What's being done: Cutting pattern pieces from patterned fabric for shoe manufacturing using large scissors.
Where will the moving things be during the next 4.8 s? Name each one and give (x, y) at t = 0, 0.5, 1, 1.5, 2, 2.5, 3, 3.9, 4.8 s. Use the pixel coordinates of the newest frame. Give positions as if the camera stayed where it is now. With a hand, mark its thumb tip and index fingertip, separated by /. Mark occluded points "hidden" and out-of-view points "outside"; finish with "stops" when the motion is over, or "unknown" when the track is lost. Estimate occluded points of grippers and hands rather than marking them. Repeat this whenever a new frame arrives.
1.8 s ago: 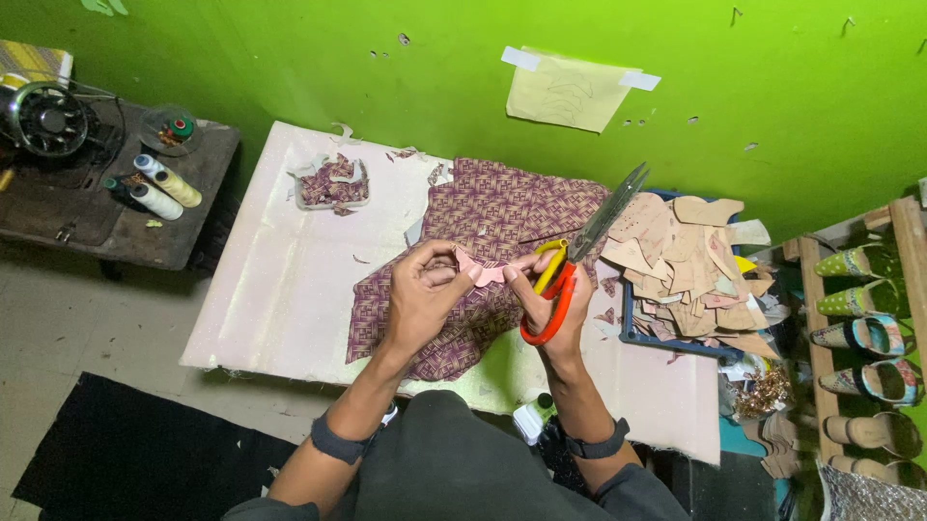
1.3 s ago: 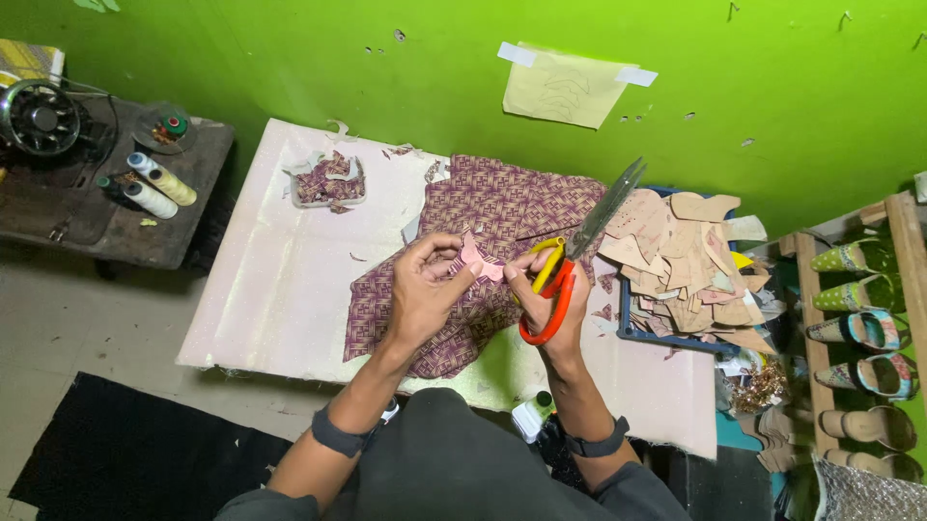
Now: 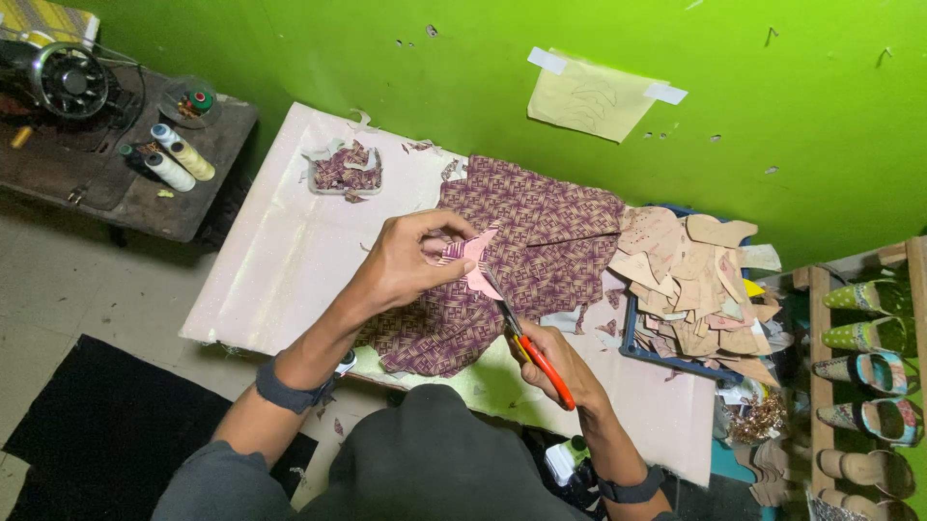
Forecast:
large scissors with red and yellow handles: (519, 333) (520, 336) (522, 337) (523, 338) (520, 338) (518, 333) (519, 330) (561, 278) (529, 289)
pink scalloped pattern template: (478, 265) (482, 268) (487, 276) (490, 281) (490, 290) (493, 293) (495, 292) (487, 296) (485, 287)
small purple patterned fabric piece: (456, 250) (460, 251) (469, 258) (472, 261) (472, 271) (475, 275) (477, 276) (484, 274) (486, 270)
left hand: (470, 262)/(473, 236) (474, 265)/(478, 236) (484, 272)/(484, 236) (486, 278)/(477, 215) (483, 284)/(473, 225) (485, 292)/(474, 243) (492, 290)/(473, 237) (482, 291)/(461, 236) (484, 292)/(480, 233)
right hand: (530, 375)/(521, 355) (528, 379)/(528, 358) (529, 383)/(525, 355) (527, 385)/(530, 359) (521, 388)/(529, 357) (516, 384)/(494, 301) (524, 381)/(523, 351) (526, 303)/(530, 297) (490, 303)/(510, 296)

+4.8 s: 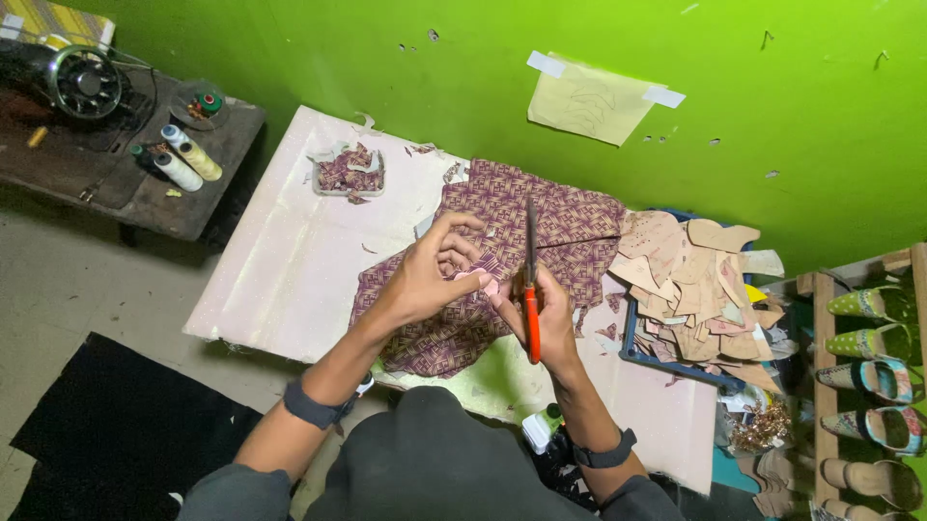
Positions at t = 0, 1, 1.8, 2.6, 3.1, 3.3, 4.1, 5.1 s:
large scissors with red and yellow handles: (530, 285) (518, 303) (492, 303) (497, 305) (501, 308) (501, 309) (503, 304) (512, 319)
pink scalloped pattern template: (487, 282) (448, 220) (456, 221) (457, 219) (462, 220) (466, 223) (473, 229) (475, 249)
small purple patterned fabric piece: (488, 265) (460, 200) (461, 198) (465, 198) (477, 201) (482, 205) (485, 209) (496, 235)
left hand: (485, 286)/(482, 228) (462, 240)/(461, 228) (471, 240)/(468, 227) (472, 239)/(469, 227) (477, 244)/(472, 238) (479, 247)/(474, 239) (486, 254)/(481, 243) (476, 274)/(478, 263)
right hand: (491, 298)/(512, 292) (500, 313)/(509, 305) (490, 321)/(477, 323) (492, 324)/(488, 333) (498, 330)/(495, 334) (496, 330)/(494, 331) (500, 326)/(493, 332) (512, 347)/(509, 341)

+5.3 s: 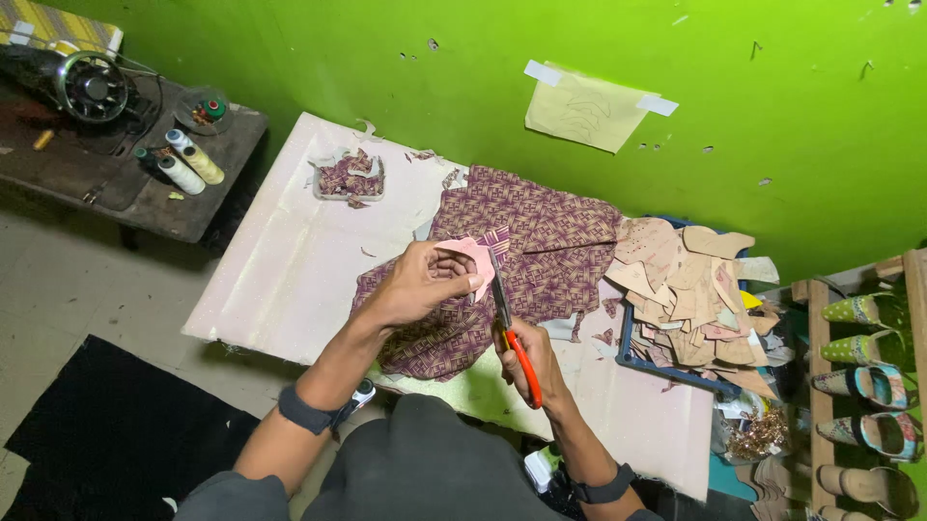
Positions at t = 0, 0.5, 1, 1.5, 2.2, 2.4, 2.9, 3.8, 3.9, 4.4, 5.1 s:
large scissors with red and yellow handles: (507, 327) (506, 320) (508, 319) (530, 313) (534, 280) (537, 280) (542, 274) (498, 329) (489, 330) (483, 313) (499, 320)
pink scalloped pattern template: (478, 259) (486, 256) (471, 252) (449, 246) (474, 286) (475, 284) (477, 284) (450, 257) (453, 257) (464, 266) (455, 260)
small purple patterned fabric piece: (495, 240) (497, 239) (486, 242) (465, 243) (492, 280) (494, 279) (483, 272) (460, 241) (464, 240) (470, 249) (466, 250)
left hand: (478, 285)/(478, 272) (488, 282)/(487, 272) (473, 278)/(473, 268) (458, 272)/(457, 260) (473, 303)/(478, 283) (473, 303)/(477, 283) (475, 289)/(474, 270) (448, 253)/(442, 246) (450, 255)/(444, 246) (463, 263)/(456, 255) (454, 259)/(451, 246)
right hand: (507, 356)/(503, 351) (504, 347)/(494, 347) (499, 338)/(500, 348) (502, 331)/(503, 334) (481, 294)/(507, 291) (483, 290)/(509, 291) (486, 290)/(509, 288) (487, 347)/(491, 347) (484, 351)/(483, 353) (482, 340)/(472, 342) (493, 347)/(493, 357)

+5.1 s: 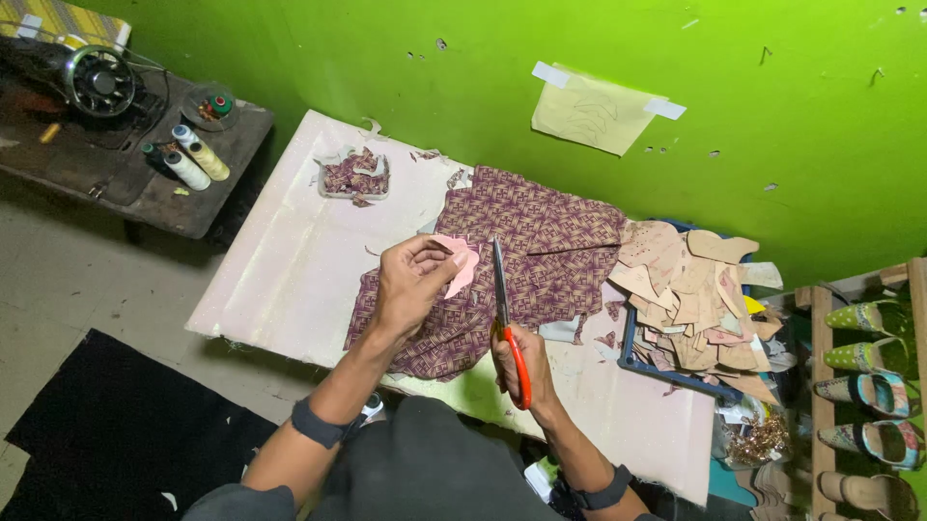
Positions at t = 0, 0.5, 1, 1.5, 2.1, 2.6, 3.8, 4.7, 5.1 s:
large scissors with red and yellow handles: (504, 321) (501, 332) (504, 337) (500, 334) (507, 334) (501, 341) (496, 329) stops
pink scalloped pattern template: (462, 260) (470, 279) (465, 281) (475, 291) (471, 288) (467, 302) (465, 279) stops
left hand: (461, 259)/(458, 246) (470, 275)/(471, 271) (465, 283)/(457, 279) (476, 293)/(472, 288) (469, 290)/(462, 284) (463, 304)/(462, 298) (461, 280)/(461, 269) (460, 271)/(457, 253) (463, 279)/(458, 265)
right hand: (498, 347)/(497, 358) (511, 365)/(502, 361) (504, 367)/(508, 364) (498, 369)/(496, 360) (513, 366)/(500, 359) (512, 377)/(500, 367) (496, 352)/(495, 348) (509, 347)/(492, 345) (504, 346)/(493, 345)

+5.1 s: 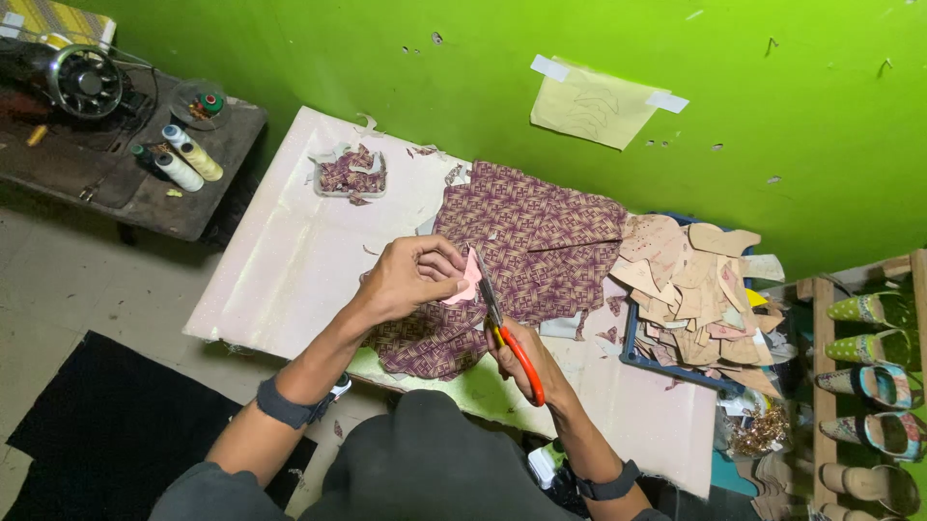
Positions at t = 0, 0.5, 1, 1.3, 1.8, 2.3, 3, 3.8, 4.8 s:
large scissors with red and yellow handles: (498, 323) (499, 324) (499, 324) (505, 318) (524, 372) (541, 387) (546, 382) stops
pink scalloped pattern template: (469, 279) (467, 284) (475, 278) (471, 276) (462, 335) (511, 374) (513, 357) (397, 284) (340, 176)
small purple patterned fabric piece: hidden hidden hidden hidden hidden hidden (520, 343) (390, 289) (322, 176)
left hand: (463, 286)/(458, 271) (462, 286)/(460, 275) (469, 285)/(466, 274) (466, 281)/(464, 269) (461, 337)/(464, 330) (510, 376)/(513, 368) (514, 360)/(505, 354) (389, 285)/(391, 269) (321, 180)/(320, 180)
right hand: (506, 356)/(496, 350) (511, 355)/(501, 355) (503, 352)/(496, 356) (492, 335)/(494, 351) (520, 395)/(538, 383) (547, 407)/(557, 397) (530, 350)/(526, 340) (404, 286)/(406, 284) (338, 175)/(341, 175)

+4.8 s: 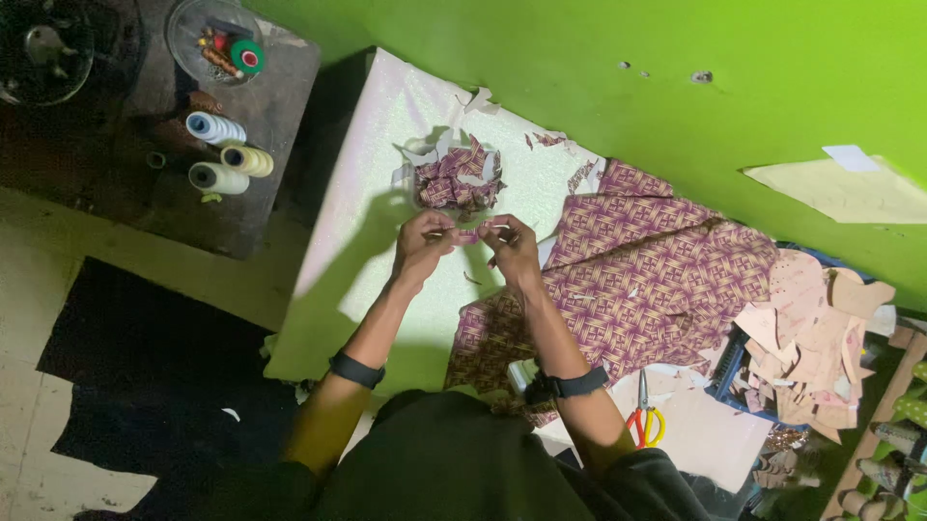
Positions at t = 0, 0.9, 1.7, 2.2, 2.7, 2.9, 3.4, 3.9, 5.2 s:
pink scalloped pattern template: (484, 232) hidden (584, 401) hidden hidden hidden hidden hidden hidden
small purple patterned fabric piece: (463, 236) (449, 185) hidden hidden hidden hidden hidden hidden hidden
large purple patterned fabric sheet: (623, 282) (623, 282) (623, 282) (590, 280) (618, 301) (650, 308) (652, 299) (650, 311) (641, 304)
left hand: (457, 233)/(452, 226) (452, 230)/(453, 198) (547, 431)/(543, 403) (541, 445)/(541, 410) (607, 461)/(592, 456) (613, 520)/(613, 465) (575, 401)/(594, 387) (642, 490)/(625, 437) (687, 460)/(680, 439)
right hand: (482, 232)/(484, 227) (477, 227)/(491, 201) (578, 408)/(577, 386) (561, 447)/(573, 424) (586, 464)/(603, 441) (649, 465)/(651, 455) (677, 489)/(686, 458) (699, 468)/(705, 447) (731, 471)/(736, 444)

